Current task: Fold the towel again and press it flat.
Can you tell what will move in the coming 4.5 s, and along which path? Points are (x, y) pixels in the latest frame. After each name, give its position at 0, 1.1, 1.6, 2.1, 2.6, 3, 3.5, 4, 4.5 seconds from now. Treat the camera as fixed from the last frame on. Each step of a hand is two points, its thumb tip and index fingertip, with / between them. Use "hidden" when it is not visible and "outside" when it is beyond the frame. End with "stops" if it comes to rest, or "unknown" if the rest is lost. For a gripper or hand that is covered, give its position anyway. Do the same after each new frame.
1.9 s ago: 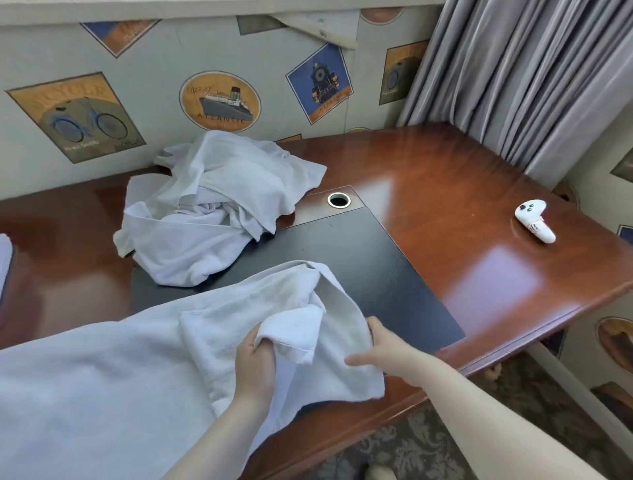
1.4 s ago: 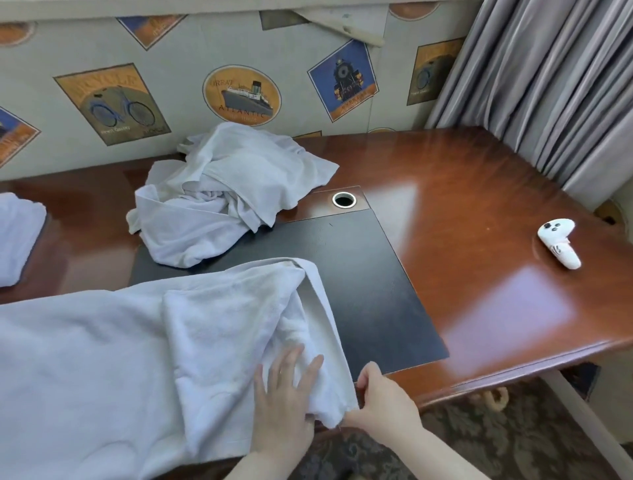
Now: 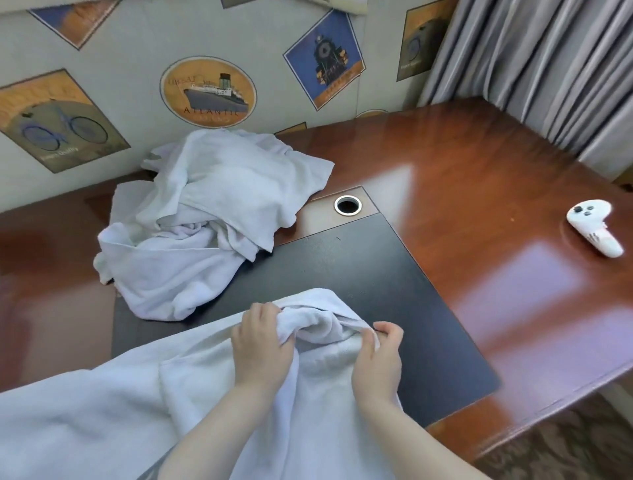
white towel with embossed lettering: (193, 411) (193, 400) (227, 414) (201, 440) outside outside outside outside outside
left hand: (290, 333)/(281, 327) (325, 353)/(321, 316) (263, 311)/(260, 311) (211, 345)/(191, 335) (411, 432)/(413, 424) (401, 449)/(400, 460) (390, 435)/(399, 434) (382, 434)/(394, 421) (352, 420)/(362, 410)
right hand: (371, 330)/(370, 327) (338, 308)/(334, 310) (330, 307)/(334, 305) (381, 369)/(375, 357) (417, 440)/(436, 453) (415, 436)/(419, 455) (401, 431)/(405, 448) (411, 421)/(410, 429) (409, 450)/(415, 453)

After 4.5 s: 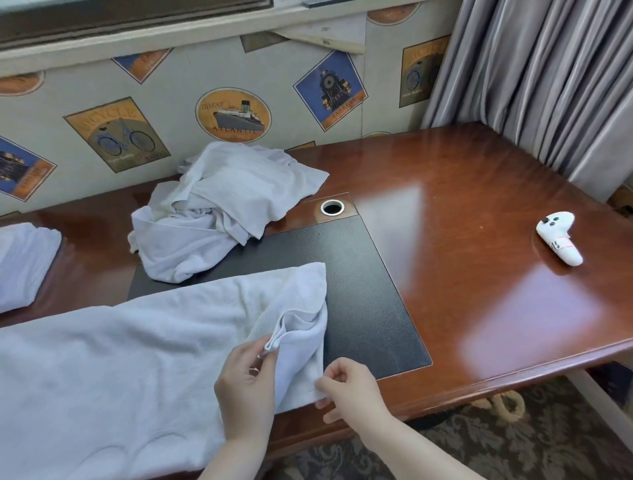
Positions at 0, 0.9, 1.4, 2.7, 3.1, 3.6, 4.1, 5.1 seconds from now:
white towel with embossed lettering: (148, 371) (135, 360) (152, 360) (157, 359) (154, 361) (151, 364) (153, 370) (159, 362)
left hand: (275, 350)/(277, 338) (298, 357)/(288, 331) (313, 359)/(294, 345) (235, 377)/(232, 360) (245, 358)/(245, 349) (249, 364)/(249, 349) (254, 377)/(250, 359) (250, 389)/(249, 368)
right hand: (321, 387)/(325, 389) (290, 351)/(306, 349) (302, 349)/(326, 336) (307, 271)/(299, 244) (309, 291)/(302, 274) (311, 307)/(326, 295) (313, 302)/(319, 296) (300, 292)/(305, 294)

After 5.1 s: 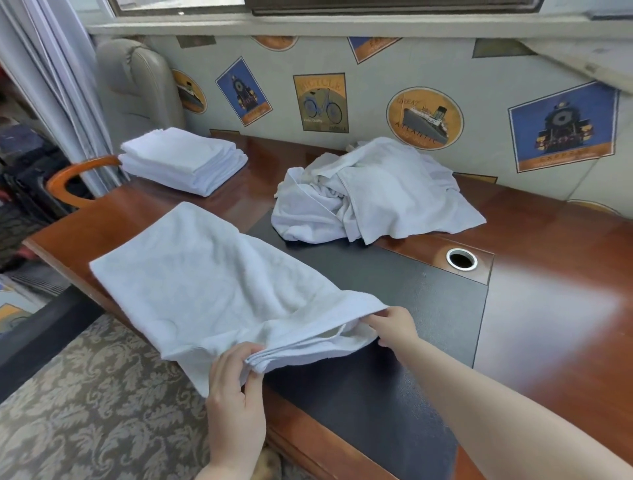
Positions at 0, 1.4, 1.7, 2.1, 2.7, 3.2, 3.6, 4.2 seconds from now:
white towel with embossed lettering: (223, 292) (198, 130) outside outside outside outside outside outside
left hand: (257, 365)/(264, 350) outside outside outside outside outside unknown
right hand: (364, 318)/(366, 324) (387, 13)/outside unknown

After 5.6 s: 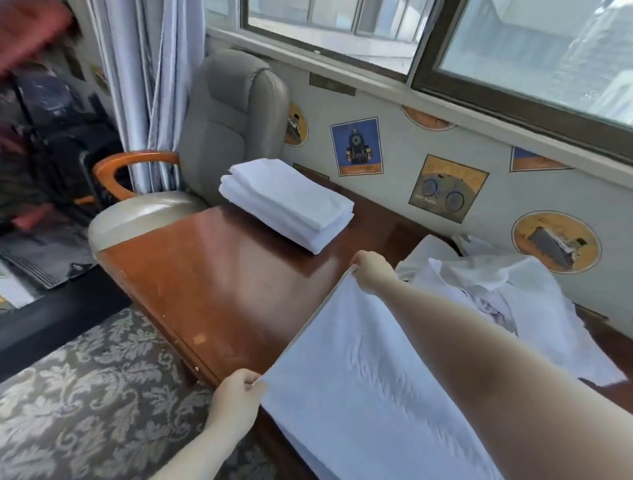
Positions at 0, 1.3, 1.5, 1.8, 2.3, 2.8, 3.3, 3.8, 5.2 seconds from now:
white towel with embossed lettering: (371, 401) (332, 358) (346, 363) (374, 400) (387, 400) (362, 388) (375, 371) (369, 354) (457, 427)
left hand: (259, 378)/(265, 383) (276, 375)/(308, 360) (307, 413)/(355, 373) (395, 451)/(414, 420) (444, 467)/(455, 426) (357, 331)/(366, 312) (312, 275)/(316, 261) (388, 359)/(389, 350) outside
right hand: (362, 267)/(351, 265) (263, 417)/(300, 404) outside outside outside (384, 370)/(402, 345) (362, 326)/(372, 306) (383, 372)/(394, 354) outside

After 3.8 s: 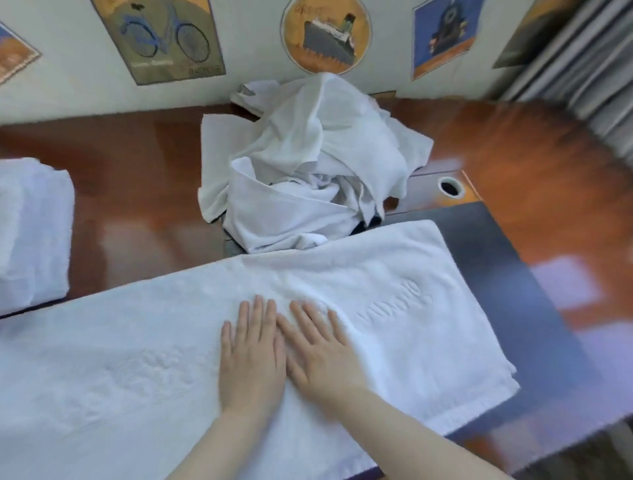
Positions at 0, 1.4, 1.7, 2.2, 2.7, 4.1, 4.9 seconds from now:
white towel with embossed lettering: (257, 351) (383, 342) (413, 344) (373, 340) (366, 340) (388, 341) (376, 322)
left hand: (279, 341)/(272, 317) (473, 313)/(474, 310) (469, 325)/(459, 314) (457, 308)/(440, 298) (434, 311)/(425, 297) (452, 301)/(457, 269) (431, 229)/(425, 225)
right hand: (286, 353)/(280, 317) (504, 370)/(526, 381) (455, 335)/(451, 331) (477, 336)/(487, 338) (491, 341)/(500, 347) (440, 354)/(461, 325) (494, 351)/(511, 359)

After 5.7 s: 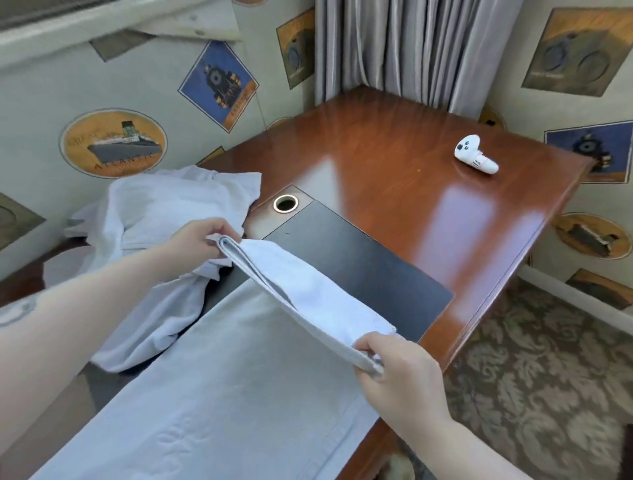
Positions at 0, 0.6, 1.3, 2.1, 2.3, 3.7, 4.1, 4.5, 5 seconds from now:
white towel with embossed lettering: (247, 381) (211, 429) (230, 418) (274, 375) (299, 346) (216, 427) (208, 449) (211, 448) (202, 454)
left hand: (225, 253)/(233, 246) (168, 334)/(187, 328) (218, 329)/(227, 289) (317, 325)/(314, 286) (340, 301)/(338, 265) (171, 333)/(205, 317) (100, 457)/(148, 420) (117, 379)/(113, 387) (116, 416)/(102, 426)
right hand: (368, 368)/(357, 361) outside (330, 386)/(346, 368) (326, 333)/(342, 299) (348, 308)/(362, 278) (285, 471)/(263, 447) outside (271, 478)/outside (315, 443)/(322, 451)

